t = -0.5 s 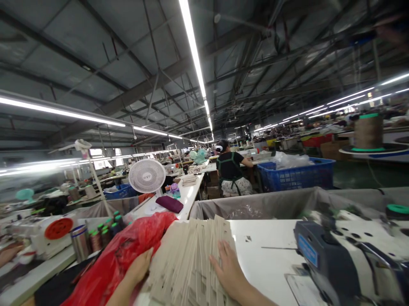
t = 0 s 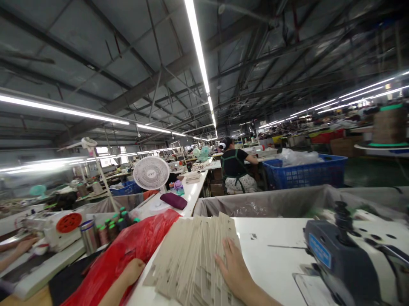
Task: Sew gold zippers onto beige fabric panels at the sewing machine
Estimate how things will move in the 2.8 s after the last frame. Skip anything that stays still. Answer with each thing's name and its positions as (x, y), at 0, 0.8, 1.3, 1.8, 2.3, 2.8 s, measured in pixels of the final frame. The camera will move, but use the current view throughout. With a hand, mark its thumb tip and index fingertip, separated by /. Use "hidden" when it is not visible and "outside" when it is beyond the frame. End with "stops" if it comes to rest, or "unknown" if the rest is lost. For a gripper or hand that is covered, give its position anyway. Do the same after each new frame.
stack of beige slotted panels: (193, 258) (203, 256) (207, 245) (201, 251) (196, 252) (195, 250)
right hand: (218, 256)/(224, 242) (230, 255)/(230, 244) (240, 274)/(236, 266) (239, 285)/(232, 270) (224, 262)/(232, 246) (222, 261)/(229, 245)

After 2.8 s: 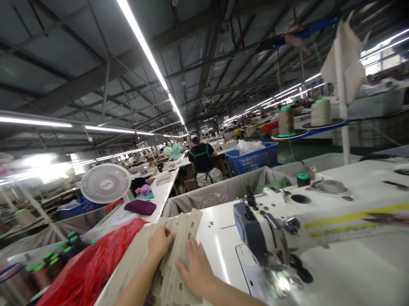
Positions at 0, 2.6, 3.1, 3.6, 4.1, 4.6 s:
stack of beige slotted panels: (157, 259) (166, 273) stops

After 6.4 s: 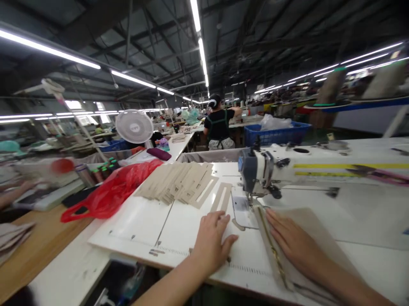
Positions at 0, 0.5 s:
beige fabric with gold zipper: (297, 255) (257, 249)
single beige slotted panel: (220, 204) (210, 217)
left hand: (236, 241)/(235, 223) (126, 265)/(131, 266)
right hand: (277, 232)/(269, 217) outside/(191, 302)

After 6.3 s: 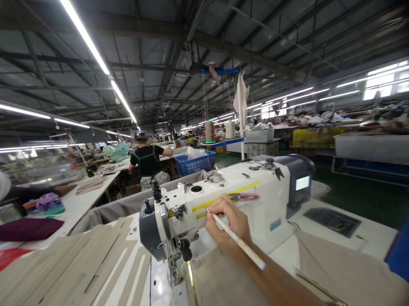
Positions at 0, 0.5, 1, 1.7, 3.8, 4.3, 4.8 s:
beige fabric with gold zipper: (217, 281) (217, 281) (217, 281) (217, 281) outside outside outside
single beige slotted panel: (139, 279) (139, 279) (139, 279) (139, 279) (139, 279) outside outside

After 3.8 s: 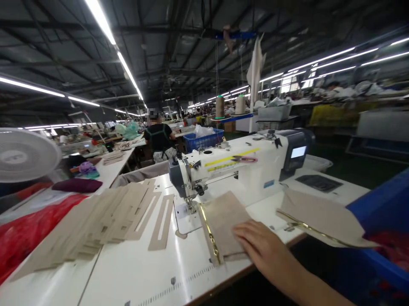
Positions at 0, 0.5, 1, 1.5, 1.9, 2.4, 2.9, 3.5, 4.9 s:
beige fabric with gold zipper: (225, 225) (228, 227) (225, 229) (224, 228) (224, 224) (226, 214) (229, 217) (220, 217) (218, 215)
single beige slotted panel: (162, 222) (171, 236) (192, 252) (206, 246) (205, 245) (196, 241) (196, 241) (205, 239) (204, 241)
right hand: (240, 235)/(229, 235) (212, 226)/(204, 212) (211, 229)/(201, 216) (211, 232)/(198, 220) (210, 230)/(199, 219) (202, 231)/(197, 213) (205, 229)/(200, 214) (208, 224)/(195, 211) (207, 223)/(196, 209)

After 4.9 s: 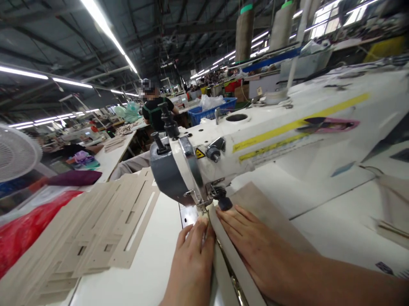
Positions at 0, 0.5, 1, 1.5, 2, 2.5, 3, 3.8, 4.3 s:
beige fabric with gold zipper: (259, 247) (260, 238) (261, 240) (258, 243) (260, 248) (258, 245) (248, 229) (253, 228) (251, 222)
single beige slotted panel: (227, 263) (216, 248) (226, 249) (226, 260) (228, 266) (228, 267) (222, 253) (219, 242) (218, 239)
left hand: (207, 242)/(214, 228) (197, 250)/(210, 233) unknown
right hand: (234, 248)/(212, 221) (224, 244)/(210, 213) (225, 245)/(214, 212) (229, 253)/(210, 225) (227, 254)/(211, 225) (229, 251)/(210, 223) (218, 236)/(204, 215) (237, 297)/(231, 291) (231, 281)/(227, 282)

